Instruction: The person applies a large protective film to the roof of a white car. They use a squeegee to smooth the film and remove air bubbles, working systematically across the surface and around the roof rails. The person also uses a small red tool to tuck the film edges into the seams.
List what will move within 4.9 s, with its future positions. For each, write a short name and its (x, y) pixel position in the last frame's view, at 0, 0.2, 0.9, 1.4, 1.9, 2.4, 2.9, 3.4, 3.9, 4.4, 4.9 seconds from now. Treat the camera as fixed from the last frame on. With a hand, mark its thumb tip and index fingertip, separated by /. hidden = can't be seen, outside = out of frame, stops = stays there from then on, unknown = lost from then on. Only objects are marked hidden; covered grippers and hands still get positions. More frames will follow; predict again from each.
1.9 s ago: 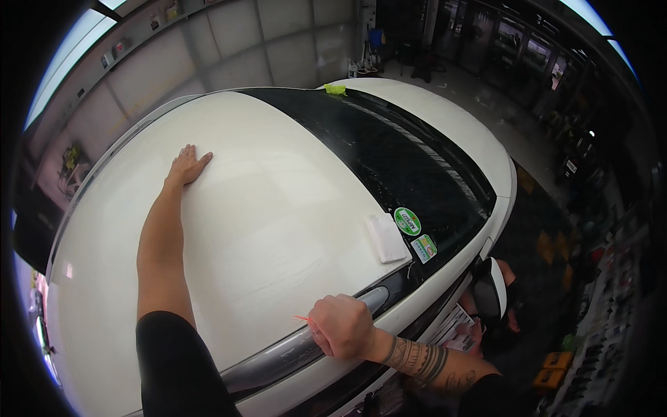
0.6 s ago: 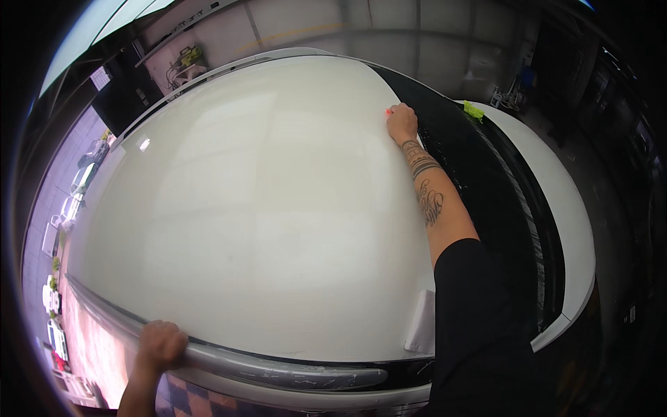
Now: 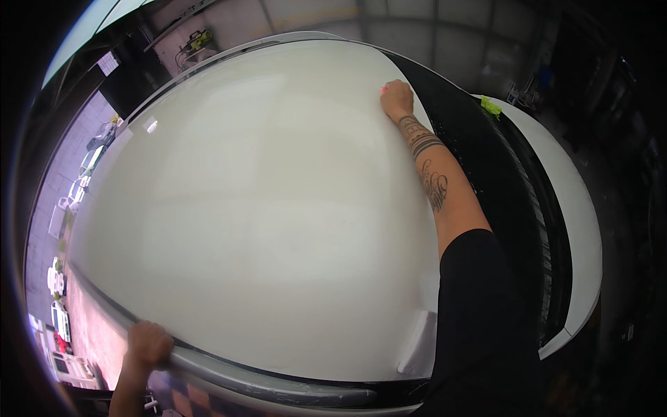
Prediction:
small red plastic tool: (385, 91) (335, 111) (372, 124) (440, 107) (405, 119) (414, 120) (428, 116) (371, 155) (442, 133) (368, 166) (411, 142)
left hand: (170, 347)/(163, 345) (167, 344)/(163, 346) (170, 345)/(165, 345) (207, 353)/(178, 327) (204, 369)/(174, 341) (180, 349)/(166, 340) (170, 336)/(163, 336) (167, 340)/(162, 340) (179, 343)/(163, 336) (176, 351)/(156, 339) (190, 356)/(163, 331)
right hand: (386, 89)/(385, 92) (364, 98)/(362, 98) (378, 126)/(373, 125) (439, 105)/(439, 105) (410, 120)/(406, 115) (414, 126)/(413, 123) (432, 115)/(430, 118) (403, 130)/(401, 128) (439, 134)/(434, 135) (390, 156)/(386, 154) (412, 148)/(407, 146)

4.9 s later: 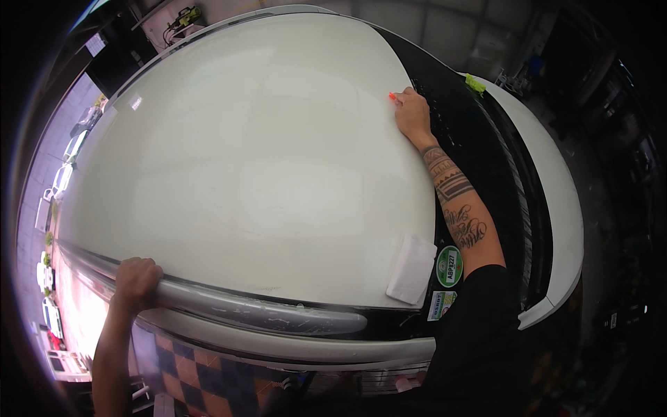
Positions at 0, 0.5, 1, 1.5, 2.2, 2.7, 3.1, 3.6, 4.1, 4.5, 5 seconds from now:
small red plastic tool: (393, 97) (397, 104) (387, 107) (350, 167) (413, 169) (403, 331) (409, 330) (378, 298) (180, 247) (136, 257) (111, 274)
folded white cloth: (411, 269) (411, 269) (411, 269) (411, 269) (411, 269) (411, 269) (411, 269) (411, 269) (411, 269) (421, 201) (300, 54)
left hand: (178, 303)/(152, 277) (178, 305)/(150, 282) (178, 299)/(151, 275) (178, 301)/(150, 276) (179, 297)/(155, 270) (346, 132)/(334, 96) (409, 167)/(416, 139) (371, 288)/(398, 269) (175, 237)/(177, 240) (126, 256)/(132, 255) (103, 273)/(108, 274)
right hand: (394, 101)/(390, 101) (402, 106)/(399, 107) (396, 110)/(386, 107) (366, 170)/(351, 163) (417, 176)/(416, 173) (405, 334)/(407, 330) (410, 331)/(414, 327) (382, 310)/(384, 304) (313, 269)/(348, 230) (402, 192)/(423, 167) (291, 55)/(303, 50)

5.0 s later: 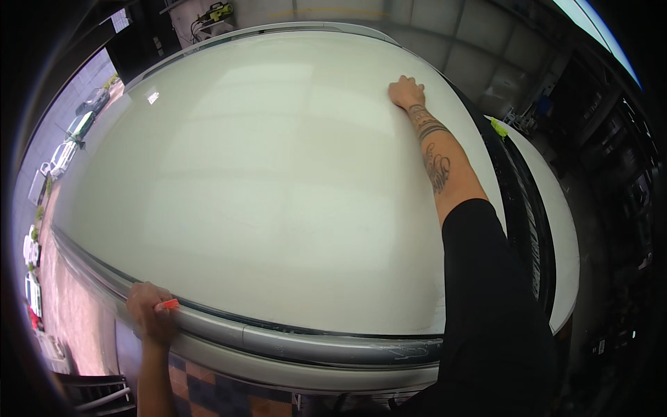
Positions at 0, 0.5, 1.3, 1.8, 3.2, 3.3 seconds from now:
small red plastic tool: (169, 304) (157, 290) (137, 254) (133, 246) (133, 230) (132, 225)
folded white cloth: (406, 89) (407, 84) (491, 154) (240, 191) (151, 217) (158, 213)
left hand: (160, 304)/(159, 300) (149, 286)/(149, 284) (125, 249)/(130, 255) (121, 242)/(126, 249) (122, 227)/(126, 229) (120, 225)/(123, 226)
right hand: (395, 85)/(402, 83) (396, 82)/(400, 72) (481, 146)/(488, 137) (234, 211)/(222, 180) (166, 224)/(154, 200) (170, 222)/(158, 195)

